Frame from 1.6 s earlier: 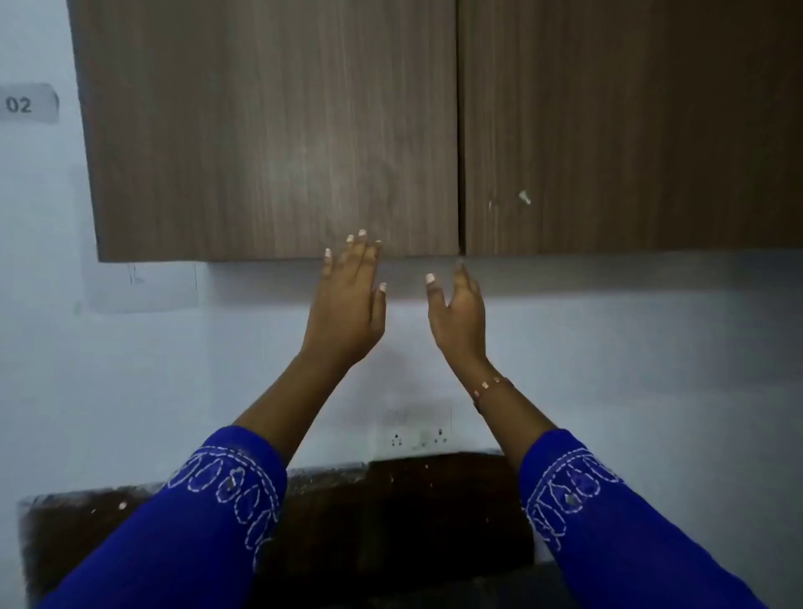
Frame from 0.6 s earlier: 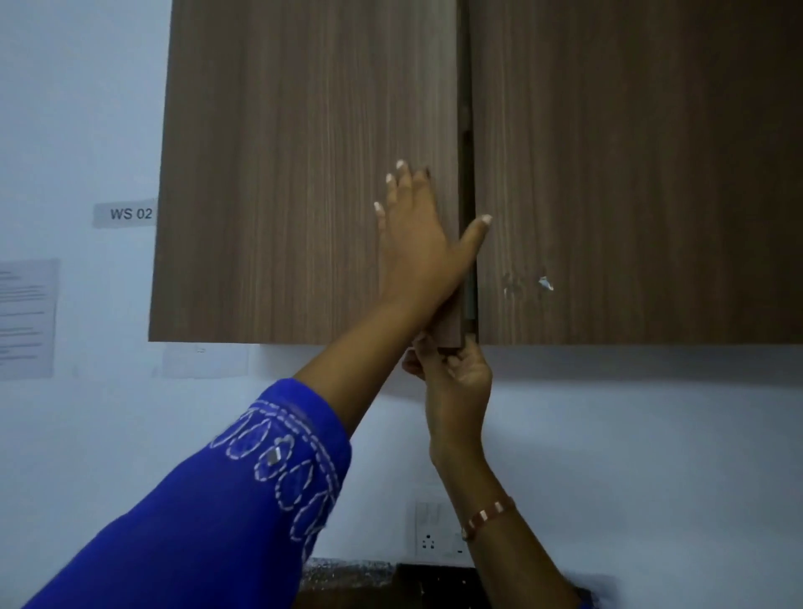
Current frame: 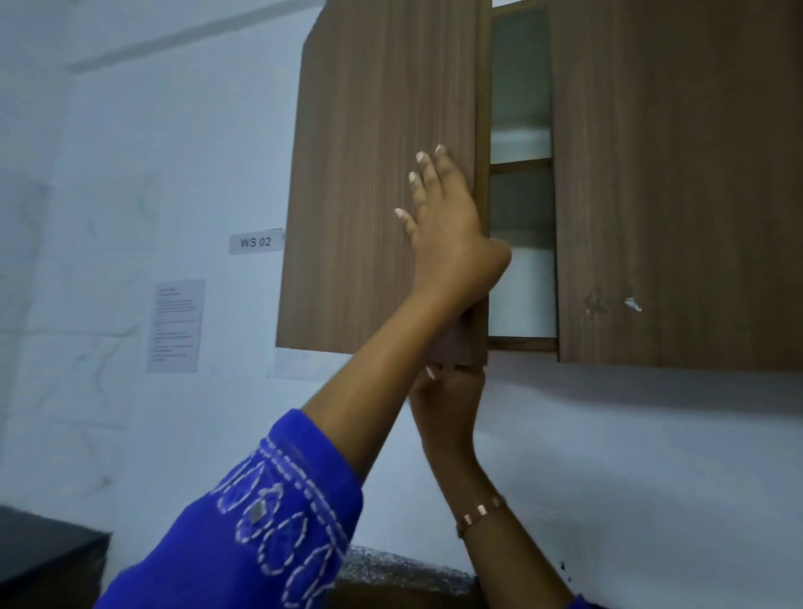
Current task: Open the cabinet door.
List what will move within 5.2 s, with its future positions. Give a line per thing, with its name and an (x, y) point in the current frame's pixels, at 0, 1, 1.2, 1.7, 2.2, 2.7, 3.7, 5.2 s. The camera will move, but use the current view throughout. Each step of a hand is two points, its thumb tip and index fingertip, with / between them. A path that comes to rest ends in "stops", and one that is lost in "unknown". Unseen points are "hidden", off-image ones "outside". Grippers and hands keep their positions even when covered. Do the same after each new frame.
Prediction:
wooden cabinet door, left-hinged: (383, 176) (142, 146) (152, 155) (175, 172) stops
wooden cabinet door, right-hinged: (680, 180) (680, 180) (680, 180) (680, 180) (680, 180) (782, 174) (771, 173) hidden
left hand: (479, 246)/(434, 143) outside outside outside (459, 283)/(454, 225) (573, 291)/(560, 255) (675, 238)/(654, 206) unknown
right hand: (405, 348)/(410, 335) outside outside (84, 321)/(142, 268) (492, 354)/(519, 287) (584, 364)/(584, 289) (664, 342)/(680, 276) unknown

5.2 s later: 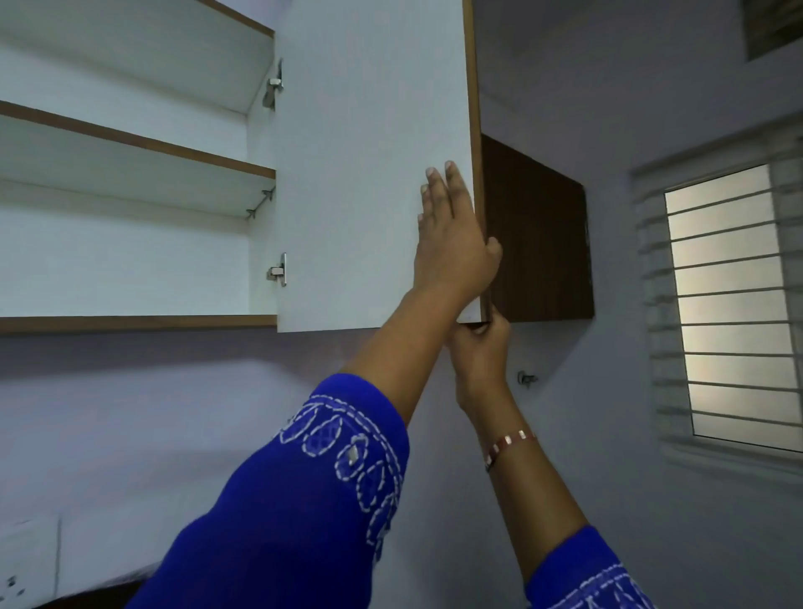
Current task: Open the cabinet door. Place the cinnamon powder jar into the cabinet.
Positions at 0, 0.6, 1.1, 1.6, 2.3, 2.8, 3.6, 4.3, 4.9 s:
wooden cabinet door, right-hinged: (376, 163) (373, 212) (310, 254) (310, 254) hidden hidden hidden hidden hidden
left hand: (491, 233)/(447, 162) (467, 257)/(438, 211) (93, 353)/(98, 303) outside outside unknown
right hand: (433, 311)/(439, 295) (445, 334)/(424, 332) (97, 408)/(147, 369) outside outside unknown

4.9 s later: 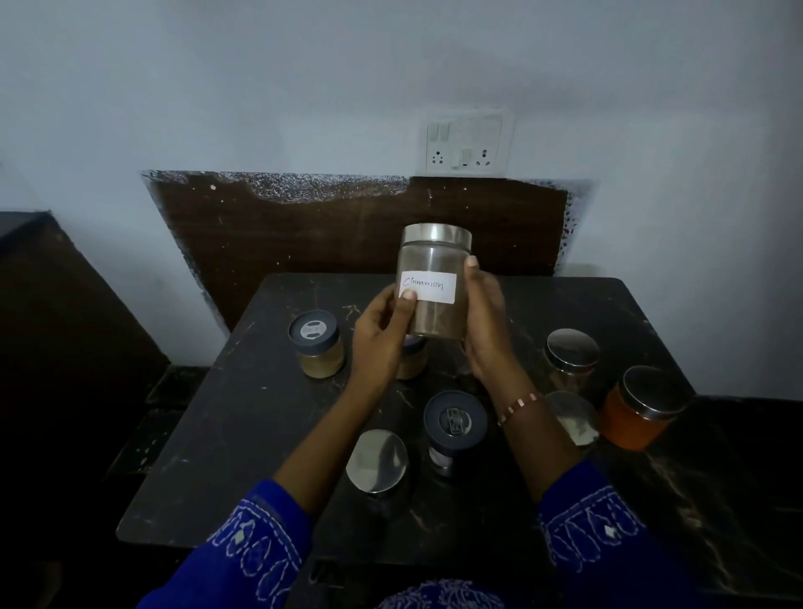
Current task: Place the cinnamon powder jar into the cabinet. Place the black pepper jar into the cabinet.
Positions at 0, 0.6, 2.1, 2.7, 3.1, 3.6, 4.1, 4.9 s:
cinnamon jar with steel lid: (433, 281) (398, 164) outside outside stops
black pepper jar with steel lid: (378, 471) (378, 471) (378, 471) (378, 471) (378, 471) (378, 471) (378, 471) (382, 451)
left hand: (408, 295)/(415, 282) (381, 182)/(375, 163) outside outside outside (210, 8)/outside (312, 251)/(326, 233) (359, 421)/(371, 416)
right hand: (464, 260)/(453, 265) (412, 168)/(400, 155) outside outside outside (269, 57)/outside (347, 291)/(363, 250) (376, 474)/(365, 401)

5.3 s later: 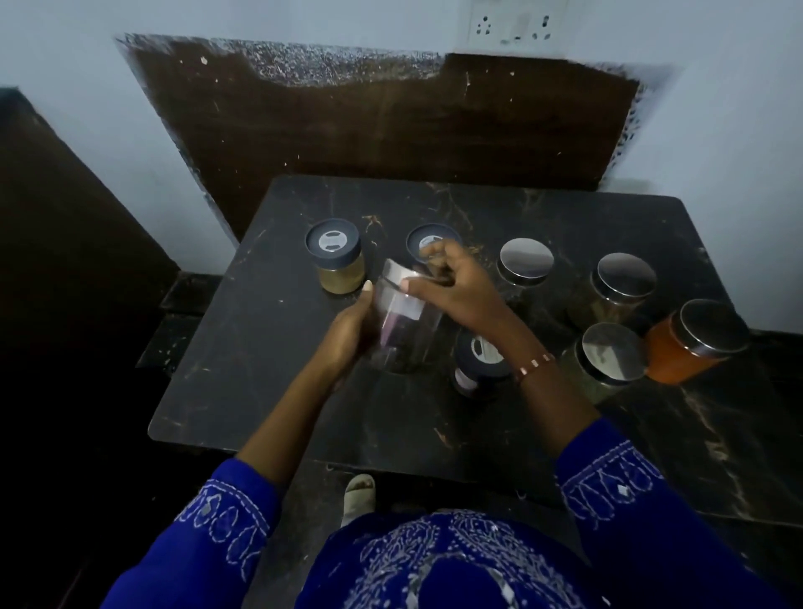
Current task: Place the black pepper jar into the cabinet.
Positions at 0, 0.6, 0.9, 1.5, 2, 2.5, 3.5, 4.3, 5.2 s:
black pepper jar with steel lid: (406, 316) (425, 257) (433, 242) (435, 99) outside outside outside outside outside
left hand: (372, 286)/(406, 298) (384, 249)/(401, 248) (415, 250)/(419, 245) (413, 116)/(420, 94) outside unknown
right hand: (401, 283)/(415, 252) (436, 236)/(437, 246) (470, 225)/(437, 227) (466, 93)/(446, 93) outside unknown

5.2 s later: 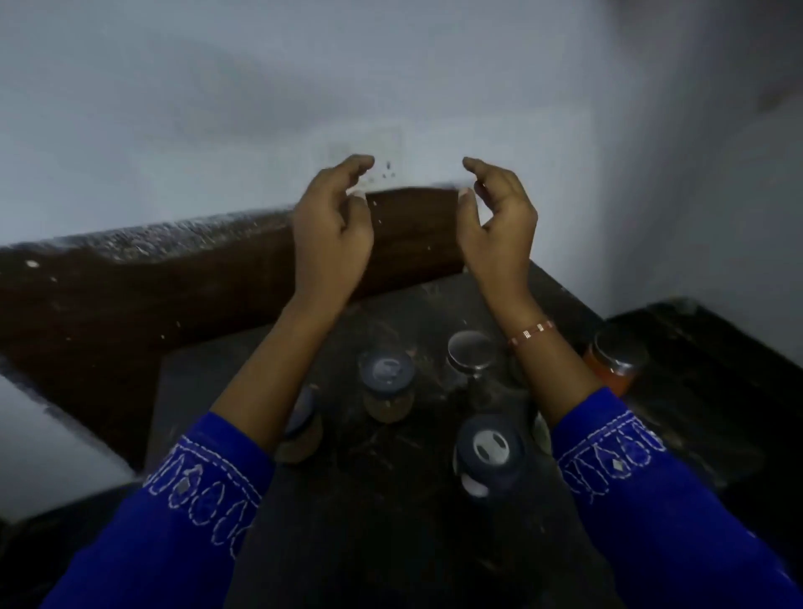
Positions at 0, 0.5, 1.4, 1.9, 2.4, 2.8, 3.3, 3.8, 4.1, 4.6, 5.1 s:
black pepper jar with gray lid: (487, 458) (486, 460) (484, 290) (471, 215) (448, 100) outside outside outside outside outside outside
left hand: (354, 190)/(363, 153) (440, 392)/(445, 370) (445, 274)/(471, 285) (439, 222)/(438, 189) (410, 112)/(395, 79) outside outside outside outside outside outside
right hand: (467, 188)/(465, 163) (462, 447)/(466, 400) (518, 263)/(501, 241) (503, 194)/(491, 196) (468, 100)/(450, 86) outside outside outside outside outside outside

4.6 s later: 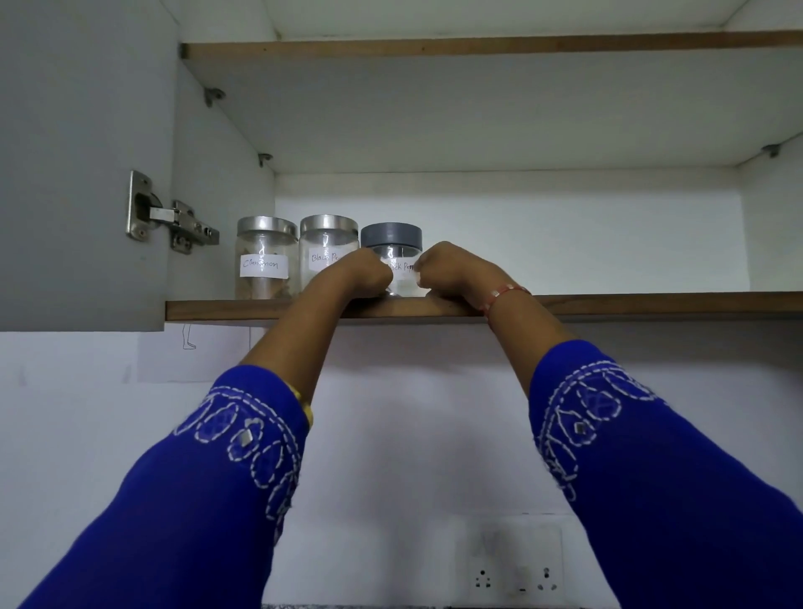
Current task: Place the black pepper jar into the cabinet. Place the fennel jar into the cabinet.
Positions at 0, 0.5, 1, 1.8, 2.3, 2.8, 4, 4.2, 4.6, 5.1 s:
fennel jar with steel lid: hidden hidden hidden hidden hidden hidden hidden hidden outside (744, 306)
left hand: (370, 280)/(378, 291) (369, 281)/(376, 289) (371, 276)/(373, 287) outside/(628, 565) unknown
right hand: (426, 276)/(416, 287) (416, 279)/(412, 277) (429, 259)/(423, 268) outside/(752, 545) unknown

